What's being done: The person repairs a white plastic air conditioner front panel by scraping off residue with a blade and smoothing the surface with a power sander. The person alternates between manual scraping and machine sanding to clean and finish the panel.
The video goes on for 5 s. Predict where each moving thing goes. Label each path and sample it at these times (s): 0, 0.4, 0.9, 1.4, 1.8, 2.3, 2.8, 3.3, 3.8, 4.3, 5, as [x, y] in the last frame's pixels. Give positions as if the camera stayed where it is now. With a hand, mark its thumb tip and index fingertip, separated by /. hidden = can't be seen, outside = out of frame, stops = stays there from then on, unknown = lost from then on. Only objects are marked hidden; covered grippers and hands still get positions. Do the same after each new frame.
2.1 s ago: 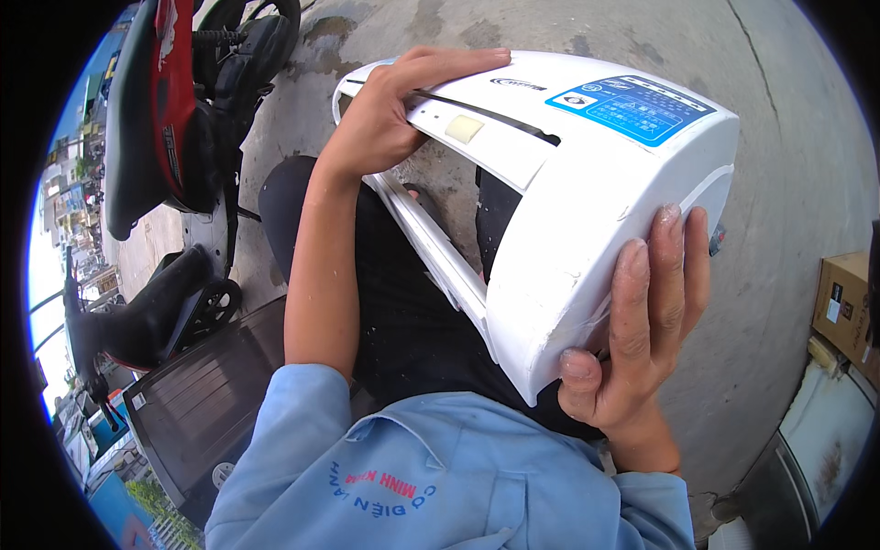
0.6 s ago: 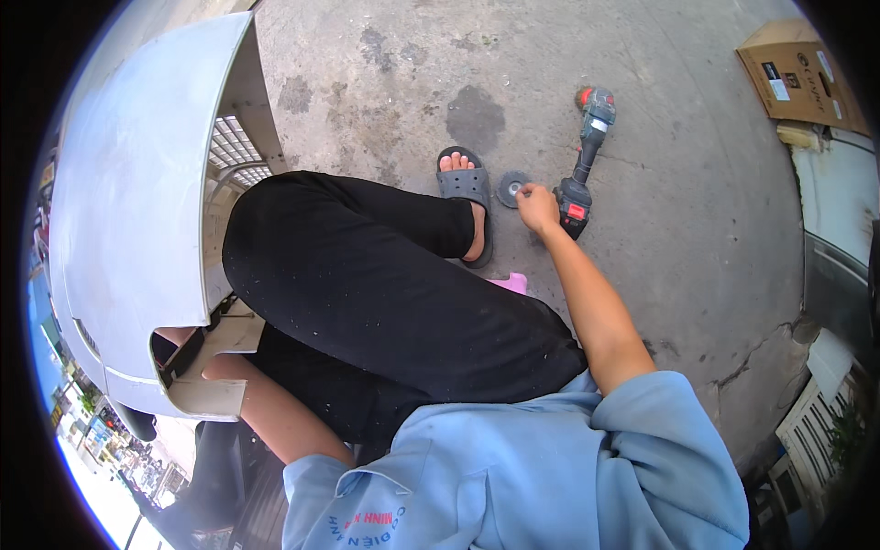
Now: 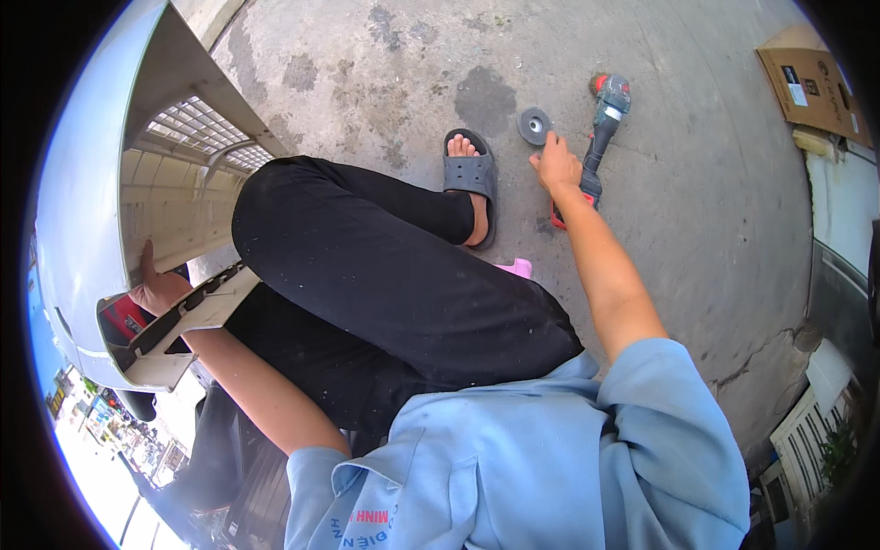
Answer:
white air conditioner front panel: [137, 206] [144, 216] [229, 241] [174, 196] [139, 252] [118, 244] [142, 272] [247, 270] [283, 253] [325, 252] [342, 251]
gray abrasive disc: [533, 126] [533, 80] [533, 80] [533, 80] [533, 80] [533, 80] [533, 80] [533, 80] [533, 80] hidden hidden
cordless grinder with red wire brush: [597, 148] [597, 148] [602, 151] [605, 153] [636, 179] [664, 245] [640, 230] [640, 230] [640, 230] [640, 230] hidden
thin metal scraper blade: hidden hidden hidden hidden hidden [578, 204] [578, 204] [581, 198] [589, 194] [667, 113] [308, 347]
left hand: [147, 245]/[135, 241] [150, 241]/[141, 228] [141, 216]/[126, 207] [133, 232]/[121, 237] [129, 270]/[120, 268] [129, 260]/[125, 261] [136, 278]/[128, 265] [204, 237]/[190, 199] [243, 214]/[231, 166] [283, 158]/[290, 122] [283, 158]/[299, 129]
right hand: [532, 163]/[542, 143] [552, 127]/[555, 124] [684, 135]/[643, 115] [585, 145]/[612, 149] [613, 182]/[621, 182] [640, 249]/[649, 249] [602, 213]/[619, 215] [575, 207]/[590, 208] [582, 201]/[594, 202] [664, 114]/[669, 112] [336, 328]/[354, 309]

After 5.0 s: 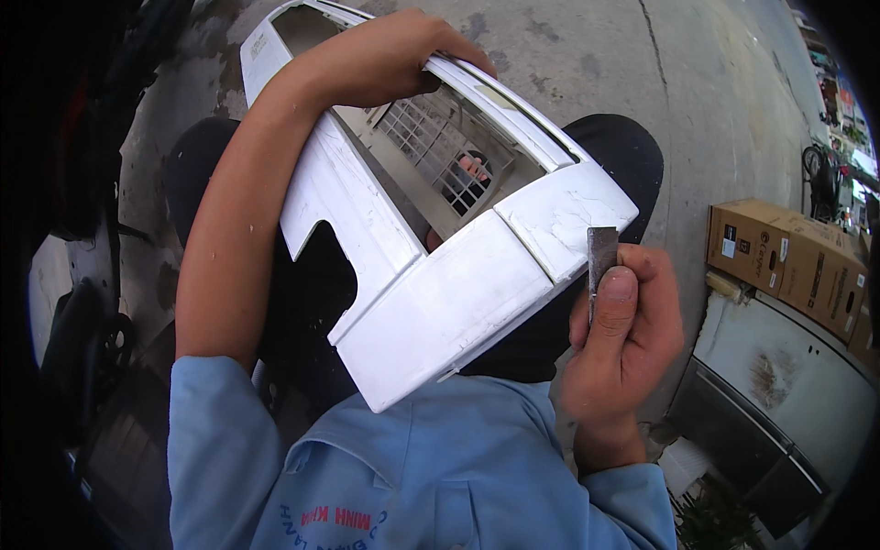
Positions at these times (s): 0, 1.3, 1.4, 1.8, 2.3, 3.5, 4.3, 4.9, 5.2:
white air conditioner front panel: [426, 199] [424, 199] [426, 199] [415, 195] [406, 191] [403, 212] [398, 209] [405, 206] [406, 207]
thin metal scraper blade: [601, 269] [606, 257] [576, 283] [558, 292] [591, 259] [612, 276] [597, 284] [579, 296] [557, 307]
left hand: [448, 82]/[482, 75] [452, 85]/[479, 79] [454, 85]/[481, 79] [438, 91]/[478, 76] [438, 91]/[474, 76] [429, 92]/[453, 76] [426, 90]/[452, 76] [424, 92]/[467, 82] [423, 95]/[466, 84]
right hand: [614, 266]/[595, 259] [601, 269]/[583, 272] [587, 279]/[570, 281] [574, 288]/[562, 287] [582, 270]/[581, 271] [596, 280]/[612, 260] [563, 313]/[583, 289] [587, 310]/[596, 289] [588, 304]/[599, 281]

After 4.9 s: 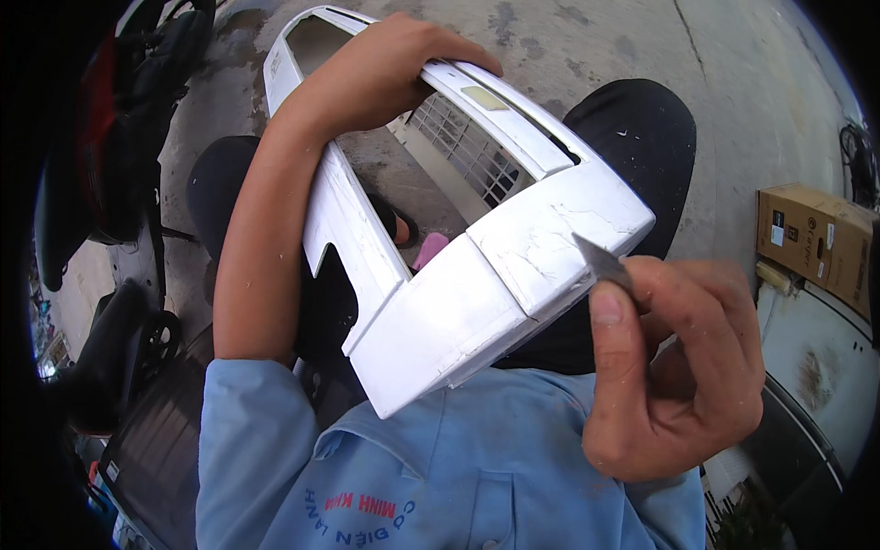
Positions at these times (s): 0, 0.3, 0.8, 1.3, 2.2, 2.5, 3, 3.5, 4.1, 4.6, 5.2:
thin metal scraper blade: [608, 267] [585, 281] [548, 286] [657, 230] [617, 257] [528, 318] [639, 243] [571, 273] [551, 275] [635, 248] [644, 253]
left hand: [450, 79]/[492, 66] [450, 82]/[491, 68] [447, 83]/[481, 69] [450, 81]/[487, 67] [440, 85]/[480, 66] [445, 84]/[484, 66] [445, 80]/[484, 67] [436, 89]/[477, 66] [436, 95]/[476, 70] [435, 90]/[477, 67] [428, 100]/[470, 70]
right hand: [622, 288]/[630, 262] [624, 281]/[633, 254] [585, 291]/[598, 268] [592, 275]/[625, 242] [589, 264]/[622, 242] [549, 310]/[574, 297] [588, 274]/[624, 251] [573, 276]/[609, 247] [580, 279]/[600, 280] [606, 264]/[630, 255] [653, 221]/[652, 226]

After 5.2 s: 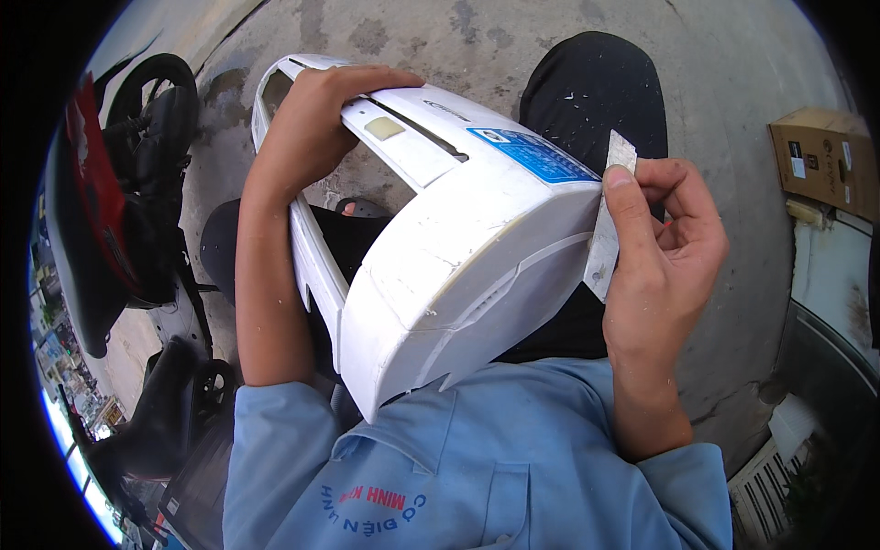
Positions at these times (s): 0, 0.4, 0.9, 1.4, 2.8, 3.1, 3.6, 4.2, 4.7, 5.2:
white air conditioner front panel: [413, 206] [408, 205] [413, 203] [432, 213] [259, 76] [239, 217] [328, 223] [304, 204] [346, 209] [331, 183]
thin metal scraper blade: [609, 216] [613, 222] [540, 234] [610, 204] [830, 195] [799, 119] [673, 52] [531, 44] [624, 111] [633, 139]
left hand: [385, 122]/[412, 82] [385, 120]/[416, 80] [387, 119]/[416, 81] [390, 100]/[423, 75] unknown
right hand: [608, 178]/[613, 184] [615, 178]/[616, 181] [577, 199]/[587, 186] [578, 257]/[577, 213] [860, 192]/[850, 146] [830, 122]/[804, 80] [723, 30]/outside [541, 41]/[539, 35] [636, 110]/[623, 83] [659, 115]/[625, 77]

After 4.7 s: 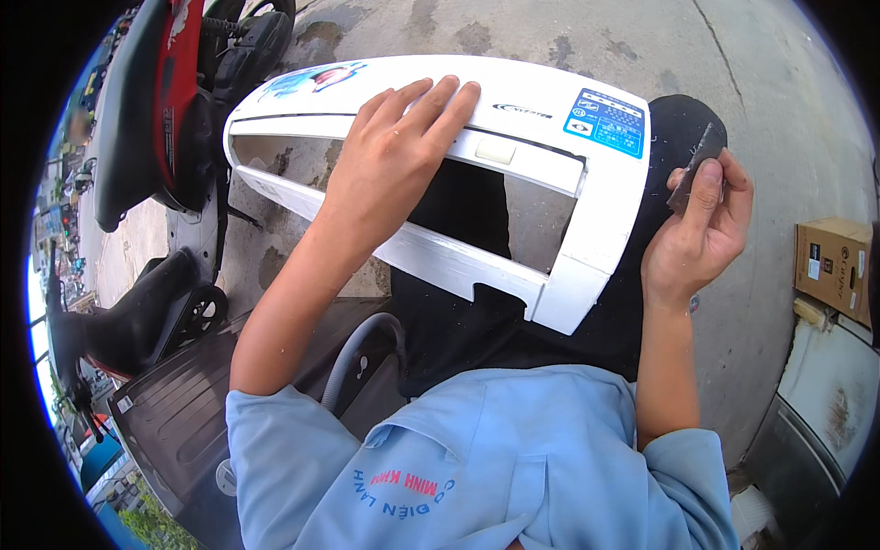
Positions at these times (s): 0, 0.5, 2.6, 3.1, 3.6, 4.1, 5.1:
white air conditioner front panel: [454, 172] [431, 149] [469, 149] stops
thin metal scraper blade: [697, 168] [693, 186] [522, 78] [515, 80] [516, 68] [511, 68] [511, 50]
left hand: [426, 134]/[466, 90] [398, 95]/[428, 57] [491, 86]/[478, 80] [479, 93]/[469, 82] [472, 79]/[470, 69] [481, 65]/[473, 62] [483, 67]/[478, 57]
right hand: [706, 169]/[701, 149] [724, 173]/[709, 145] [584, 88]/[570, 77] [576, 90]/[570, 82] [572, 73]/[565, 66] [572, 74]/[567, 66] [582, 57]/[576, 50]

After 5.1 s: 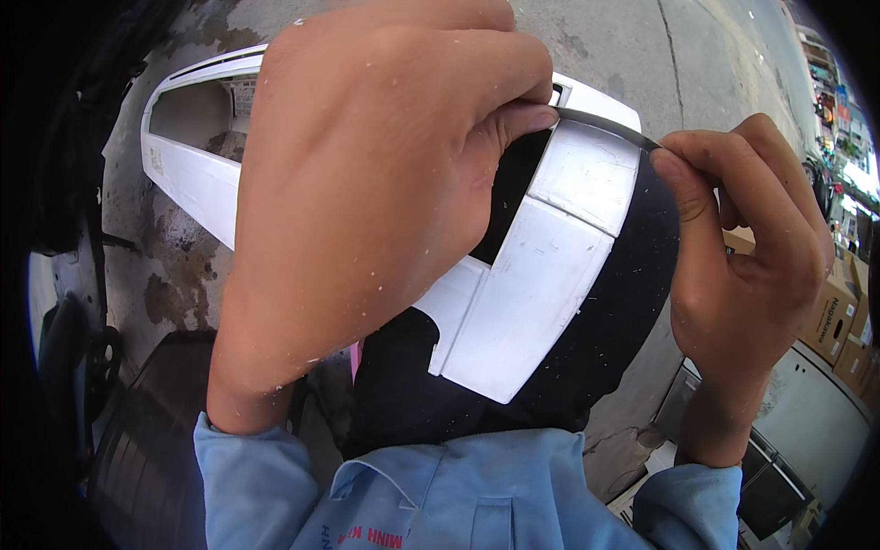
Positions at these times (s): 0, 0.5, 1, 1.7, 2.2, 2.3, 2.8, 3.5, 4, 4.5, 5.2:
white air conditioner front panel: [426, 213] [426, 213] [384, 175] [316, 127] [380, 172] [414, 168] [377, 148] [375, 153] [374, 160] [360, 149] [367, 147]
cordless grinder with red wire brush: hidden hidden [594, 315] [577, 329] [567, 323] [580, 319] [818, 200] [788, 168] [764, 183] [746, 183] [735, 174]
thin metal scraper blade: [605, 125] [626, 155] [614, 260] [535, 264] [535, 264] hidden hidden hidden hidden hidden hidden
left hand: [526, 125]/[533, 109] [534, 144]/[536, 121] [530, 325]/[453, 218] [274, 167]/[223, 78] [471, 314]/[342, 160] [508, 313]/[394, 175] [535, 301]/[467, 169] [536, 314]/[481, 188] [537, 311]/[481, 188] [531, 301]/[452, 179] [534, 299]/[452, 170]
right hand: [678, 164]/[678, 153] [686, 184]/[690, 175] [611, 255]/[608, 255] [567, 312]/[577, 329] [557, 305]/[556, 312] [564, 305]/[563, 313] [794, 245]/[804, 234] [795, 263]/[812, 217] [774, 277]/[797, 232] [760, 285]/[779, 243] [758, 264]/[777, 217]

